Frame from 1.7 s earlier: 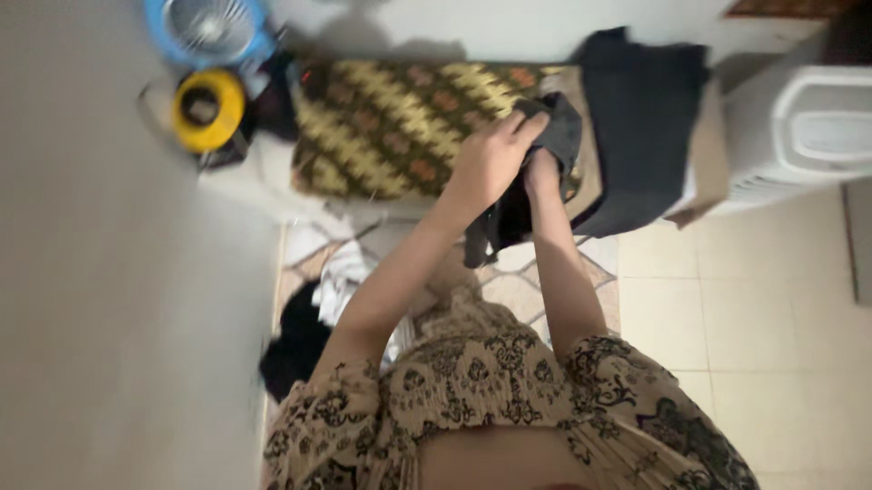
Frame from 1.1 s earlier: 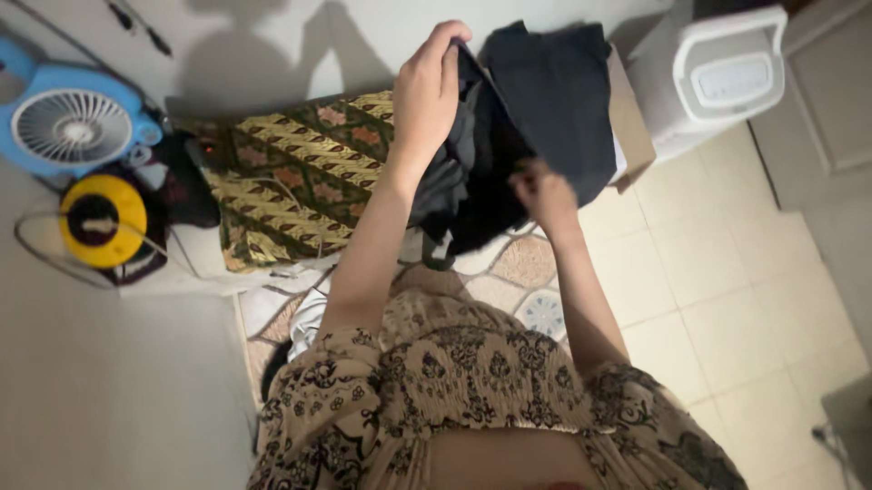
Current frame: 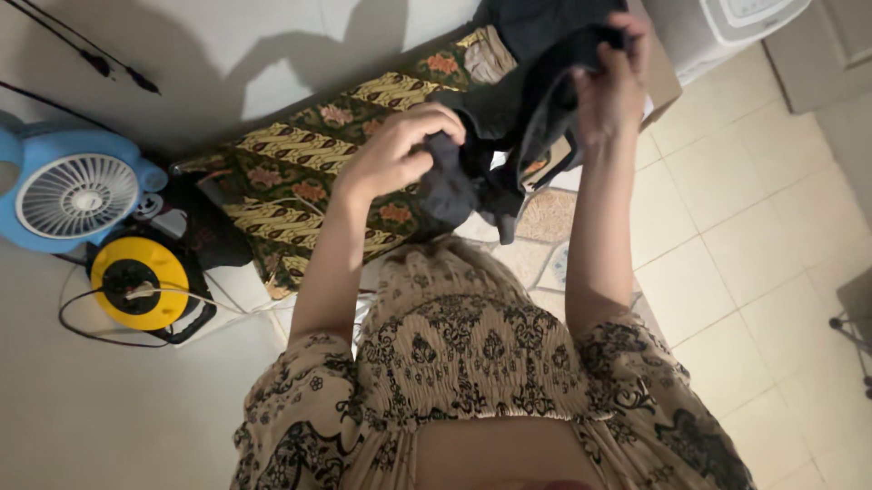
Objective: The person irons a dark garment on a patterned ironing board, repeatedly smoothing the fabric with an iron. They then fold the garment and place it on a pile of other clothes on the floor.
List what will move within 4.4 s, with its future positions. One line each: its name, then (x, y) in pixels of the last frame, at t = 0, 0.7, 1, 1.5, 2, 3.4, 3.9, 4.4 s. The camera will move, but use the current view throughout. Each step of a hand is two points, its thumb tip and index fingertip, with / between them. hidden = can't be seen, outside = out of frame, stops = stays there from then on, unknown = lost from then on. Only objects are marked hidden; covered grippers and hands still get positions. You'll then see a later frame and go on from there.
dark gray trousers: (497, 136) (455, 188) (443, 194) (437, 185) (467, 201) (463, 208) (460, 131) (430, 90)
left hand: (422, 151)/(450, 143) (478, 124)/(463, 116) (470, 137)/(460, 127) (432, 124)/(419, 128) (472, 162)/(472, 147) (487, 186)/(458, 174) unknown
right hand: (601, 48)/(620, 16) (481, 173)/(504, 153) (482, 185)/(485, 152) (523, 143)/(523, 139) (501, 163)/(498, 158) (481, 162)/(493, 147) (452, 246)/(480, 161) (505, 116)/(517, 96)

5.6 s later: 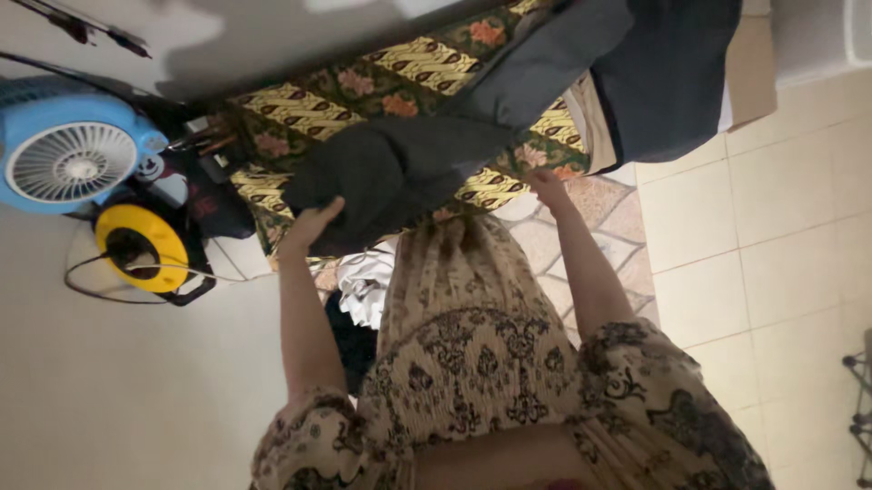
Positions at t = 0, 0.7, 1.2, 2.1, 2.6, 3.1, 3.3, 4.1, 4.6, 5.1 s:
dark gray trousers: (436, 143) (451, 139) (461, 136) (412, 118) (419, 128) (436, 128) (434, 132) (439, 117) (407, 110) (374, 111)
left hand: (339, 204)/(330, 205) (314, 234)/(308, 232) (372, 198)/(343, 196) (259, 195)/(260, 187) (320, 193)/(317, 205) (269, 201)/(270, 204) (311, 183)/(292, 186) (396, 187)/(376, 191) (321, 173)/(321, 178) (285, 119)/(272, 114)
right hand: (522, 173)/(521, 172) (549, 114)/(540, 114) (568, 80)/(564, 79) (660, 24)/outside (655, 67)/(631, 55) outside outside (550, 87)/(546, 87) (563, 17)/(572, 35) (609, 59)/(609, 63)

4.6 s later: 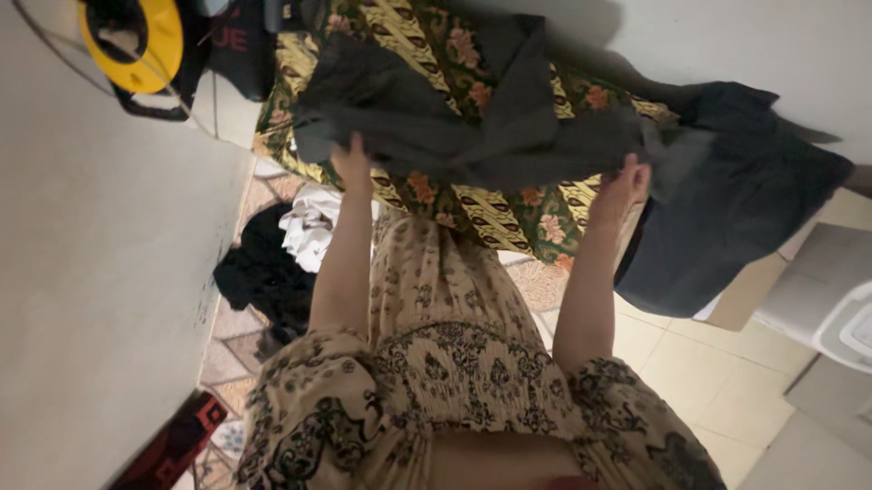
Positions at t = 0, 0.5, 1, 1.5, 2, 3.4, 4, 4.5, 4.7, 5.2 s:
dark gray trousers: (470, 133) (445, 116) (454, 116) (465, 126) (467, 143) (509, 127) (590, 167) (577, 175) (564, 155) (492, 112)
left hand: (356, 129)/(350, 132) (363, 65)/(353, 51) (367, 132)/(334, 134) (399, 125)/(353, 126) (339, 148)/(324, 143) (522, 183)/(525, 173) (764, 259)/(791, 239) (769, 255)/(779, 243) (753, 265)/(757, 255) (582, 125)/(581, 117)
right hand: (634, 155)/(631, 172) (641, 207)/(640, 210) (621, 205)/(609, 196) (678, 230)/(666, 207) (673, 252)/(669, 240) (710, 204)/(714, 207) (834, 248)/(840, 252) (798, 265)/(839, 244) (776, 267)/(797, 254) (699, 272)/(710, 263)

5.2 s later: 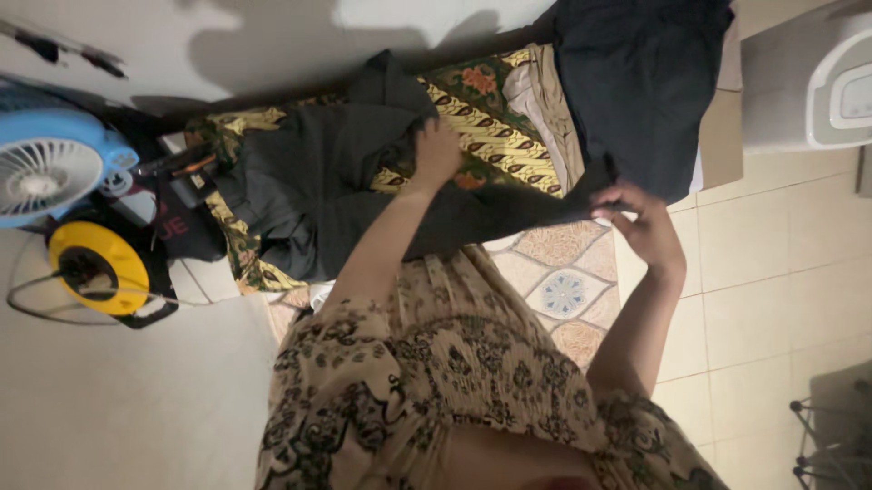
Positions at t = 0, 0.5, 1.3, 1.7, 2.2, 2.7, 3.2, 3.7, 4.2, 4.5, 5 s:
dark gray trousers: (361, 191) (369, 175) (411, 191) (451, 204) (464, 232) (464, 241) (471, 240) (475, 240) (482, 251) (481, 253) (448, 222)
left hand: (455, 146)/(453, 139) (433, 175)/(435, 169) (446, 108)/(448, 109) (512, 119)/(519, 71) (525, 167)/(560, 134) (533, 163)/(568, 126) (582, 191)/(607, 187) (587, 214)/(592, 203) (610, 204)/(617, 196) (600, 217)/(605, 195) (601, 177)/(593, 168)
right hand: (594, 215)/(597, 202) (589, 225)/(590, 215) (606, 229)/(606, 219) (602, 216)/(607, 207) (593, 223)/(597, 216) (576, 226)/(583, 217) (593, 227)/(598, 219) (606, 226)/(612, 220) (616, 217)/(622, 211) (619, 214)/(626, 209) (622, 216)/(630, 210)

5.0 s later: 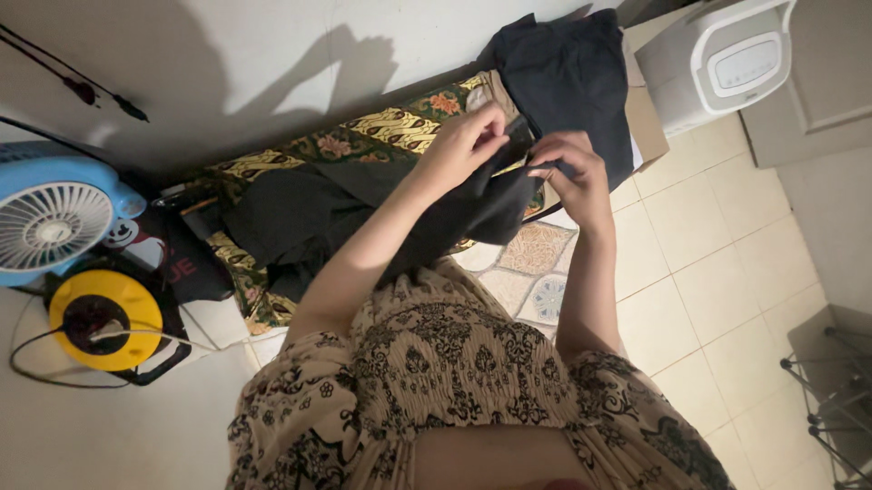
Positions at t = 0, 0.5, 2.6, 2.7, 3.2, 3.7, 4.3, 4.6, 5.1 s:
dark gray trousers: (375, 204) (379, 202) (436, 181) (430, 181) (432, 194) (455, 225) (425, 209) (423, 207) (429, 211)
left hand: (504, 140)/(494, 133) (521, 146)/(523, 130) (364, 252)/(357, 246) (346, 243)/(333, 235) (406, 246)/(381, 219) unknown
right hand: (530, 171)/(533, 163) (541, 152)/(537, 144) unknown

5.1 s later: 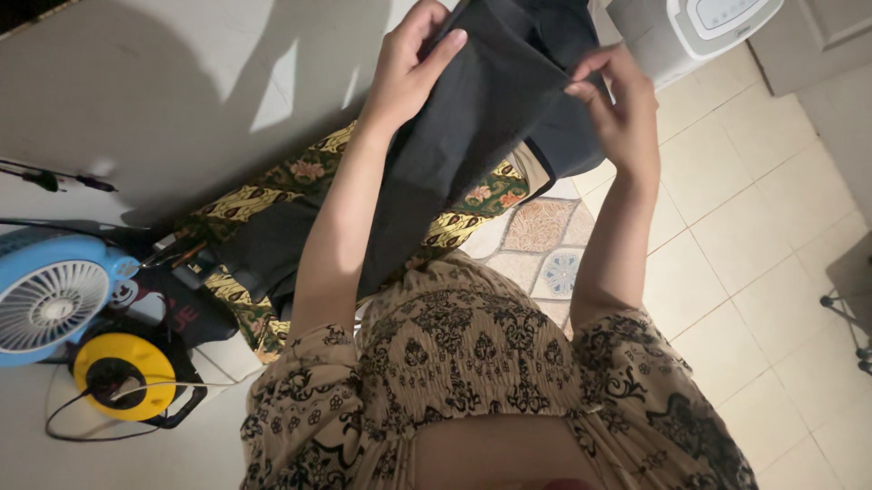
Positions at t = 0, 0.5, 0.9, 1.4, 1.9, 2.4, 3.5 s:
dark gray trousers: (409, 197) (404, 219) (375, 189) (372, 191) (351, 213) (316, 234) (365, 193)
left hand: (461, 36)/(444, 39) (453, 11)/(445, 17) (496, 62)/(492, 52) (508, 80)/(503, 68) (488, 104)/(487, 88) (448, 108)/(444, 95) (360, 152)/(351, 134)
right hand: (565, 83)/(580, 75) (577, 79)/(578, 68) (552, 94)/(548, 67) (530, 79)/(537, 69) (502, 92)/(501, 73) (458, 107)/(433, 81) outside

